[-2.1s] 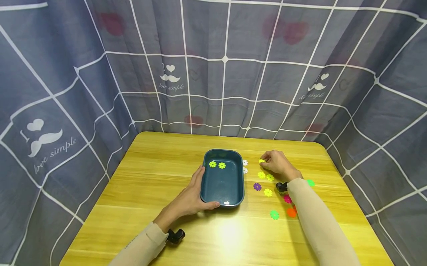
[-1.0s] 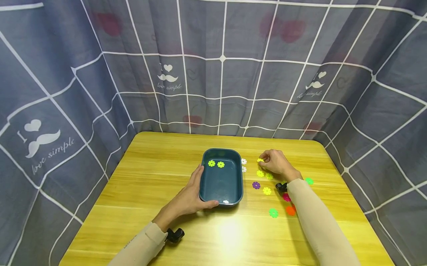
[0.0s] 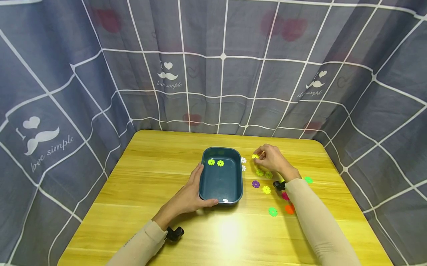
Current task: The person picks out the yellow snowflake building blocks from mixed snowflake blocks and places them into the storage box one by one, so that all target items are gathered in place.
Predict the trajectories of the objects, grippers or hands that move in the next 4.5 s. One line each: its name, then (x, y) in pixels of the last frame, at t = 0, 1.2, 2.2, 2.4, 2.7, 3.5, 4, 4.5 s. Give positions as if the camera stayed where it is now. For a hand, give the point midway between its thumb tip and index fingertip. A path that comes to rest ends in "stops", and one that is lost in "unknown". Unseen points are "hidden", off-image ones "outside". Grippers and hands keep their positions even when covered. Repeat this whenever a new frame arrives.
yellow snowflake block: (256, 157) (251, 156) (245, 155) (243, 155) (242, 155) (237, 156) (235, 156) (232, 157)
right hand: (254, 159) (249, 158) (244, 157) (242, 158) (240, 158) (235, 158) (233, 158) (230, 159)

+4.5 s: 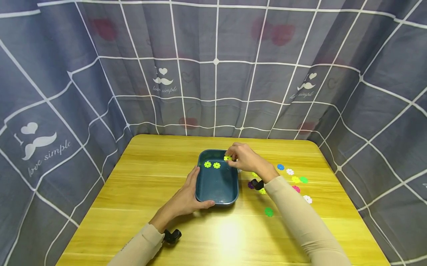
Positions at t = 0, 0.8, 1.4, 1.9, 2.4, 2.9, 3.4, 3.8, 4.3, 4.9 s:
yellow snowflake block: (227, 158) (220, 160) (215, 162) (211, 164) (207, 166) (206, 168) (205, 170) stops
right hand: (225, 160) (217, 162) (213, 164) (210, 166) (206, 167) (204, 170) (203, 171) (203, 171) (203, 170) (205, 168)

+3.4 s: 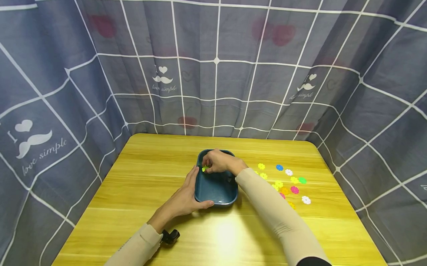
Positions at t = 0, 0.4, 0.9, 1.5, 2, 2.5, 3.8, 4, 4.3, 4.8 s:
right hand: (202, 171) (202, 171) (202, 170) (204, 168) (209, 169) (213, 167) (233, 163) (237, 163) (242, 165) (248, 168)

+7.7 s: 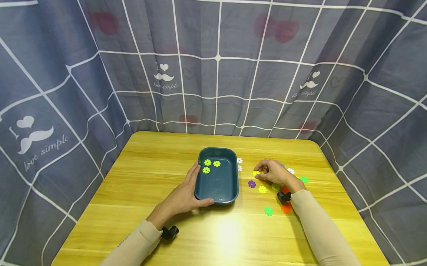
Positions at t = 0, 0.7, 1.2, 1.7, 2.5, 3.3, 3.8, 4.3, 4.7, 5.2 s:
yellow snowflake block: (256, 173) (257, 173) (257, 172) (257, 171) (255, 169) (252, 167) (250, 165) (247, 164) (243, 163) (239, 163)
right hand: (254, 176) (255, 176) (255, 175) (256, 174) (254, 172) (250, 169) (249, 167) (246, 166) (242, 166) (237, 165)

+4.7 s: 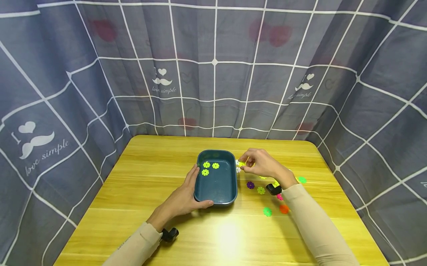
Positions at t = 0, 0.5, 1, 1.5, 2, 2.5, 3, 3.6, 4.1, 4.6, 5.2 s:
yellow snowflake block: (241, 164) (237, 164) (233, 164) (228, 165) (222, 165) (217, 165) (213, 167) (212, 169) (213, 171) stops
right hand: (240, 167) (235, 167) (231, 167) (227, 167) (220, 168) (215, 167) (211, 169) stops

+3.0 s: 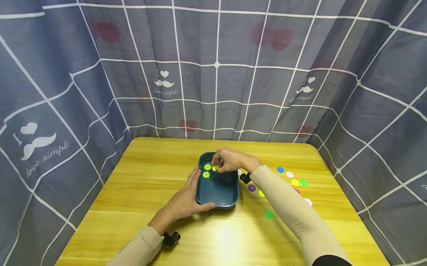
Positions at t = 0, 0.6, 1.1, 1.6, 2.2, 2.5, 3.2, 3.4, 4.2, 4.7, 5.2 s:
right hand: (213, 171) (212, 174) (211, 175) (212, 176) (212, 172) (214, 172) (218, 173) (220, 174) (230, 176) (239, 176) (248, 176)

